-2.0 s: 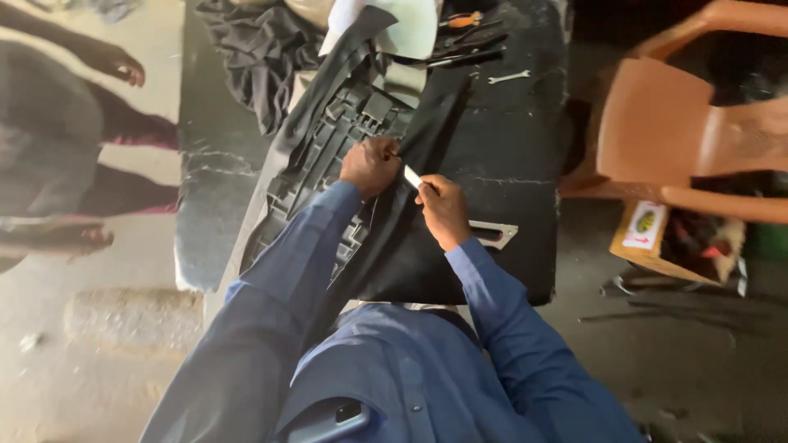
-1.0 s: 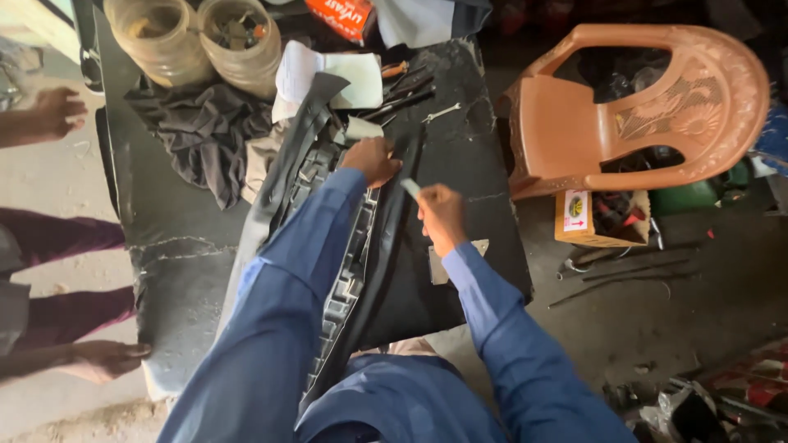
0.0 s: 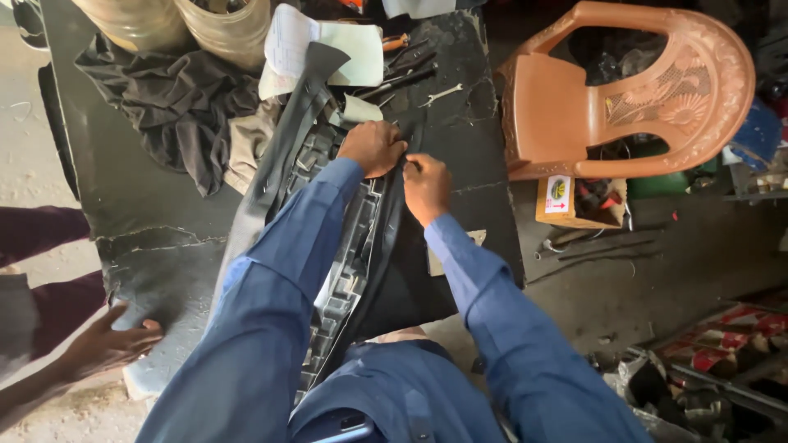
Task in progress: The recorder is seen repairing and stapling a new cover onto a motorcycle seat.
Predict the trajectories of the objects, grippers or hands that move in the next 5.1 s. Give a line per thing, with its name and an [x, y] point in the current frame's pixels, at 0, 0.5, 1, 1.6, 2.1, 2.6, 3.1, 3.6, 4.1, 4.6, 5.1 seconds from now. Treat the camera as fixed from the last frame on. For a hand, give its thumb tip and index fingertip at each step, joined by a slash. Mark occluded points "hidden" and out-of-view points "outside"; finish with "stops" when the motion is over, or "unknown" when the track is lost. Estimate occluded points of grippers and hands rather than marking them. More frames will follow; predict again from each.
motorcycle seat with black cover: [332, 234] [331, 228] [326, 230] [329, 234] [342, 239] [357, 233] [363, 224] [389, 222] stops
utility blade with yellow grip: [410, 165] [398, 199] [397, 198] [389, 227] [389, 257] [404, 253] [409, 253] [414, 255] [418, 246] [406, 245] [422, 250]
left hand: [402, 147]/[391, 149] [403, 141]/[393, 141] [389, 177]/[377, 176] [383, 222]/[364, 233] [386, 226]/[377, 226] [391, 241]/[375, 247] [404, 245]/[393, 242] [419, 250]/[412, 243] [408, 253]/[402, 249] [408, 250]/[401, 246] [406, 243]/[399, 238]
right hand: [407, 164]/[407, 158] [398, 197]/[397, 189] [397, 197]/[395, 189] [389, 232]/[387, 224] [390, 264]/[387, 254] [409, 259]/[404, 248] [415, 257]/[409, 247] [418, 257]/[411, 247] [423, 250]/[414, 240] [413, 246]/[403, 245] [423, 248]/[410, 246]

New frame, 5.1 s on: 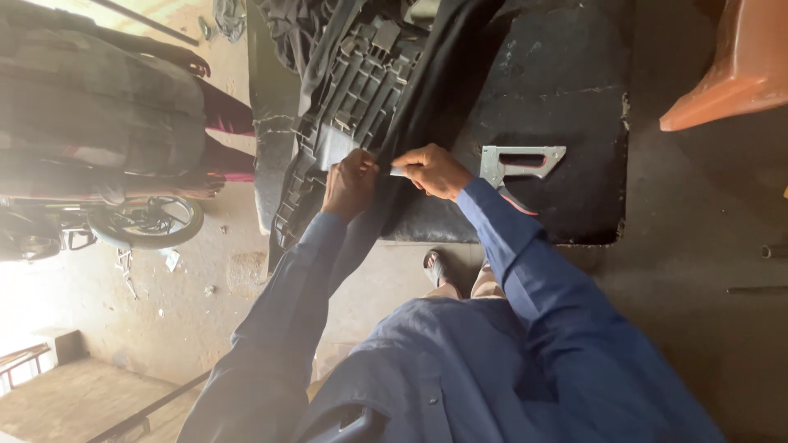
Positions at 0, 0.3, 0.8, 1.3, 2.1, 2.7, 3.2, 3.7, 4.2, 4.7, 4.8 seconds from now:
motorcycle seat with black cover: [350, 129] [350, 127] [351, 120] [343, 131] [328, 124] [333, 118] [337, 117] [339, 114] [341, 111] [357, 112] [356, 114]
utility blade with yellow grip: [401, 172] [396, 173] [395, 184] [390, 188] [372, 190] [370, 208] [371, 210] [366, 216] [367, 220] [390, 217] [390, 220]
left hand: [373, 161]/[369, 154] [384, 167]/[378, 158] [382, 165]/[374, 154] [376, 189]/[370, 185] [362, 184]/[359, 177] [362, 199]/[352, 193] [355, 208]/[349, 201] [355, 204]/[348, 201] [349, 215]/[337, 216] [351, 217]/[346, 210] [350, 215]/[345, 206]
right hand: [399, 170]/[391, 166] [401, 176]/[393, 168] [399, 189]/[394, 177] [393, 190]/[388, 180] [379, 193]/[376, 181] [374, 207]/[371, 195] [372, 213]/[372, 199] [368, 223]/[366, 210] [374, 225]/[372, 212] [396, 219]/[395, 224] [394, 223]/[397, 225]

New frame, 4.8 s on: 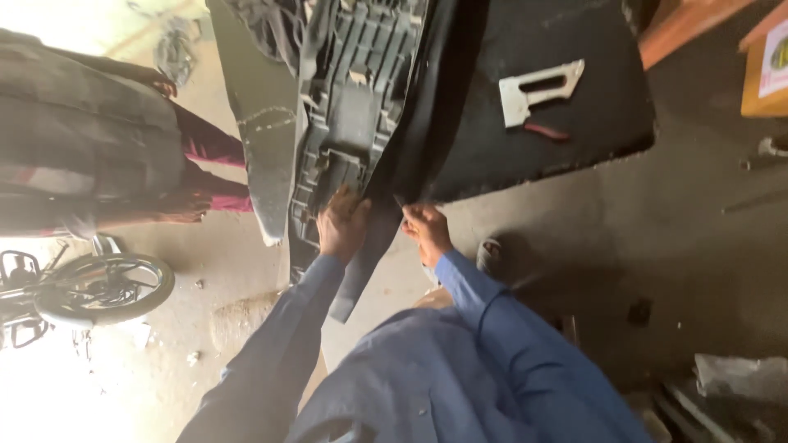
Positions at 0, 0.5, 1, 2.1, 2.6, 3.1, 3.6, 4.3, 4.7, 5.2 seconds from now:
motorcycle seat with black cover: [359, 98] [353, 72] [356, 74] [353, 67] [360, 70] [364, 86] [372, 89] [377, 92] [378, 93] [374, 88]
utility blade with yellow grip: [403, 206] [414, 173] [398, 177] [388, 200] [391, 192] [388, 200] [389, 214] [383, 239] [381, 252] [364, 268]
left hand: [366, 201]/[359, 194] [373, 176]/[365, 178] [387, 175]/[373, 177] [386, 160]/[373, 164] [382, 176]/[376, 170] [381, 194]/[376, 188] [378, 222]/[367, 211] [384, 213]/[364, 205] [386, 214]/[362, 209] [376, 217]/[354, 217]
right hand: [407, 208]/[410, 210] [419, 162]/[419, 165] [403, 179]/[401, 179] [395, 197]/[393, 190] [392, 196]/[391, 190] [393, 200]/[392, 193] [395, 216]/[390, 211] [390, 238]/[387, 230] [385, 254]/[382, 246] [369, 272]/[368, 263]

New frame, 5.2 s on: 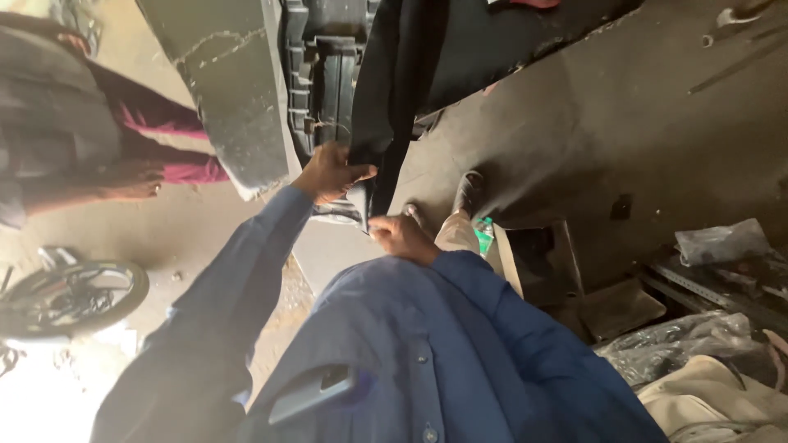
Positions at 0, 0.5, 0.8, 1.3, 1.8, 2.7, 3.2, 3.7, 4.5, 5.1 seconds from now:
motorcycle seat with black cover: [345, 25] [333, 34] [338, 38] [333, 41] [338, 27] [226, 103] [260, 127] [256, 144] [268, 157] [263, 164]
utility blade with yellow grip: [371, 229] [375, 232] [369, 211] [376, 230] [370, 196] [429, 208] [501, 147] outside outside outside
long strip of black and grey seat cover vinyl: [376, 80] [356, 75] [367, 54] [356, 50] [368, 50] [160, 79] [171, 176] stops
left hand: [374, 173]/[351, 178] [356, 152]/[356, 142] [352, 142]/[354, 134] [342, 131]/[343, 130] [343, 142]/[347, 150] [154, 184]/[140, 160] outside [318, 12]/[314, 13] outside/[301, 5] outside/[289, 5]
right hand: [377, 231]/[374, 223] [378, 238]/[371, 229] [375, 213]/[366, 211] [375, 230]/[363, 223] [369, 206]/[364, 203] [431, 220]/[424, 216] [501, 152]/[499, 151] outside outside/[355, 10] outside

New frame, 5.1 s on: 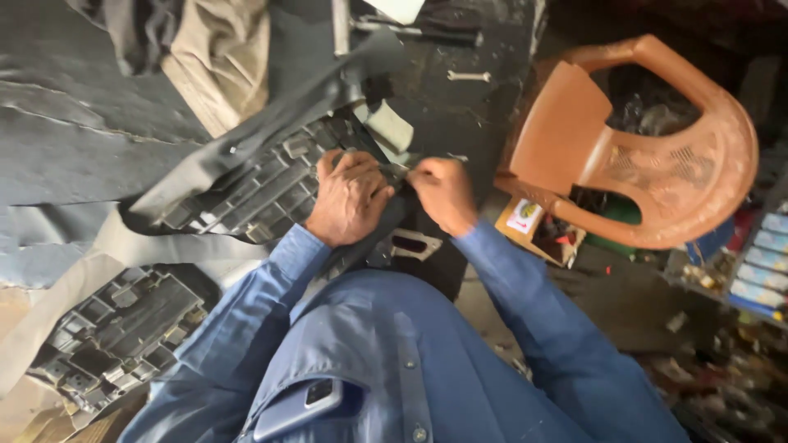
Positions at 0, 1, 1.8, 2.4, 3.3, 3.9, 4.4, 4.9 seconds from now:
motorcycle seat with black cover: [215, 234] [175, 309] [250, 279] [237, 256] [207, 172] [306, 161] [371, 183] [388, 156]
utility blade with yellow grip: [409, 176] [468, 190] [374, 281] [316, 235] [135, 92] [435, 258] [469, 172] [483, 152]
long strip of black and grey seat cover vinyl: [191, 252] outside [44, 163] [44, 163] hidden hidden hidden hidden
left hand: [390, 192]/[381, 188] outside [198, 191]/[189, 215] [181, 168]/[209, 175] [309, 265]/[300, 241] [447, 156]/[419, 125] [451, 146]/[445, 129] [475, 138]/[466, 133]
right hand: [418, 171]/[418, 176] [455, 206]/[450, 195] [402, 246]/[373, 243] [476, 131]/[446, 92] [154, 116]/[130, 31] [437, 267]/[436, 261] [470, 179]/[464, 178] [485, 156]/[481, 156]

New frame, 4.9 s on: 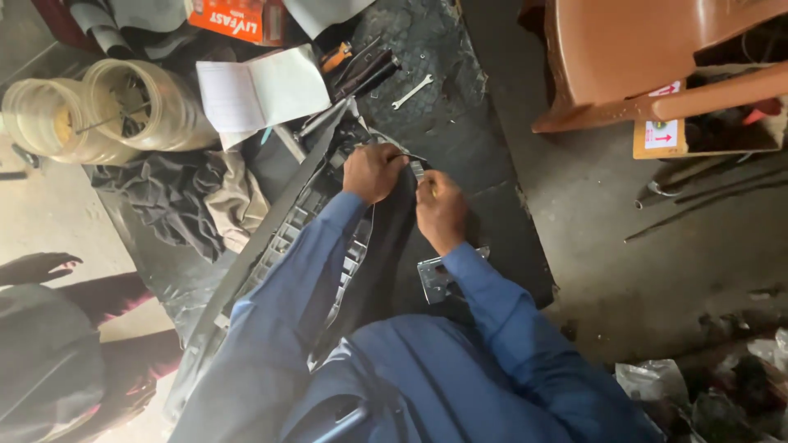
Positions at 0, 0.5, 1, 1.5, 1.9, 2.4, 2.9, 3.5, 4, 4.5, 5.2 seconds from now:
motorcycle seat with black cover: [302, 277] [296, 274] [298, 269] [303, 270] [299, 276] [305, 272] [304, 273] [304, 270] [312, 266] [316, 283] [338, 275]
utility blade with yellow grip: [420, 174] [408, 169] [424, 171] [413, 168] [404, 175] [429, 188] [411, 185] [406, 183] [405, 203] [410, 209] [403, 219]
left hand: [407, 162]/[401, 159] [403, 158]/[401, 156] [398, 156]/[396, 155] [402, 156]/[399, 155] [400, 161]/[398, 157] [413, 174]/[386, 175] [395, 171]/[397, 165] [390, 172]/[395, 163] [395, 167]/[391, 166] [401, 188]/[389, 179] [399, 179]/[372, 183]
right hand: [422, 178]/[423, 176] [405, 171]/[406, 169] [425, 173]/[428, 165] [415, 173]/[414, 163] [407, 177]/[405, 176] [431, 195]/[424, 184] [418, 189]/[414, 176] [408, 185]/[405, 181] [411, 208]/[404, 197] [414, 213]/[410, 198] [410, 226]/[406, 213]

